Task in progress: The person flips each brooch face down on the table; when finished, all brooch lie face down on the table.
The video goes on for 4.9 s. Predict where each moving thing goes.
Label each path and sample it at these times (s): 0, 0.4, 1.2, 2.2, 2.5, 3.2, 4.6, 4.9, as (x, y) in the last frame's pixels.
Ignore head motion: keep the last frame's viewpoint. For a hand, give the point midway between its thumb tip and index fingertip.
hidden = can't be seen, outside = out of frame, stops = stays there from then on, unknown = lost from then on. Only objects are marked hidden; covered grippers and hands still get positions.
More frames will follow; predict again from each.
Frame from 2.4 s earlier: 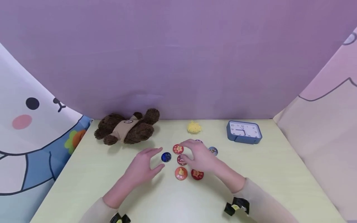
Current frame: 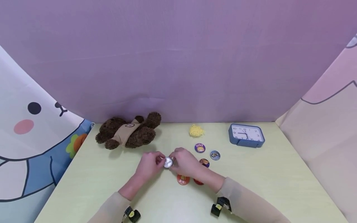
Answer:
small red star brooch: hidden hidden (180, 153) (183, 144) (183, 143) (182, 148) hidden hidden
left hand: (164, 160) (164, 162) (177, 154) (179, 143) (181, 144) (181, 151) (197, 149) (198, 150)
right hand: (168, 164) (169, 167) (184, 153) (185, 142) (185, 141) (183, 150) (203, 148) (203, 151)

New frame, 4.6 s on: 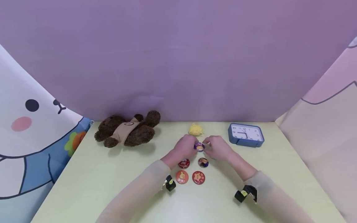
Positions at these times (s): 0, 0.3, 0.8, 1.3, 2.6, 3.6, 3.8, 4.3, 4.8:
left hand: (196, 148) (197, 150) (198, 142) (199, 144) (197, 150) (211, 157) (212, 158) (213, 145) (214, 149)
right hand: (203, 147) (202, 150) (202, 143) (203, 140) (199, 150) (216, 155) (216, 156) (217, 147) (217, 148)

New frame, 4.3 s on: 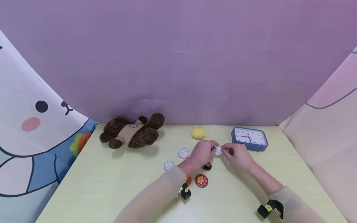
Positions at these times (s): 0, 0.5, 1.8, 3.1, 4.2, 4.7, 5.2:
dark multicolored portrait brooch: (207, 166) (207, 166) (207, 166) (209, 158) (208, 158) (207, 163) (206, 165)
left hand: (217, 148) (218, 152) (208, 157) (206, 155) (208, 160) (205, 166) (204, 166)
right hand: (220, 150) (220, 151) (215, 162) (211, 158) (209, 160) (207, 165) (207, 166)

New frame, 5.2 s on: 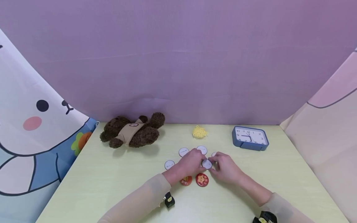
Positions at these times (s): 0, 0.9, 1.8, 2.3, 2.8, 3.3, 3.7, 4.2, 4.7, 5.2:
dark red brooch with white figure: hidden (187, 165) (189, 155) (191, 156) (189, 160) (188, 163) stops
orange thumbs-up brooch: (186, 180) (186, 180) (186, 180) (186, 180) (186, 180) (186, 180) (186, 180) (186, 180) (185, 181) (186, 172)
left hand: (205, 166) (183, 165) (185, 153) (189, 157) (186, 162) (186, 166) (184, 166) (180, 182) (182, 182) (183, 169)
right hand: (208, 165) (191, 165) (191, 157) (194, 154) (188, 162) (187, 165) (189, 165) (189, 181) (186, 183) (187, 177)

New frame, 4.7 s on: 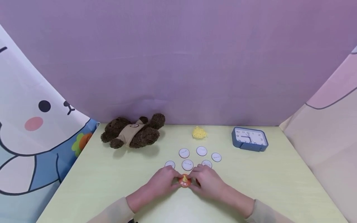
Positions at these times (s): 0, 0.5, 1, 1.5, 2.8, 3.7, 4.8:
orange thumbs-up brooch: (185, 181) (186, 172) (186, 169) (185, 174) (181, 179) hidden hidden
large red star brooch: (201, 179) (201, 179) (201, 179) (201, 179) (201, 179) (202, 181) (205, 170)
left hand: (182, 182) (183, 169) (184, 170) (183, 175) (186, 178) (200, 181) (203, 172)
right hand: (186, 183) (187, 177) (189, 168) (186, 176) (195, 172) (203, 183) (206, 169)

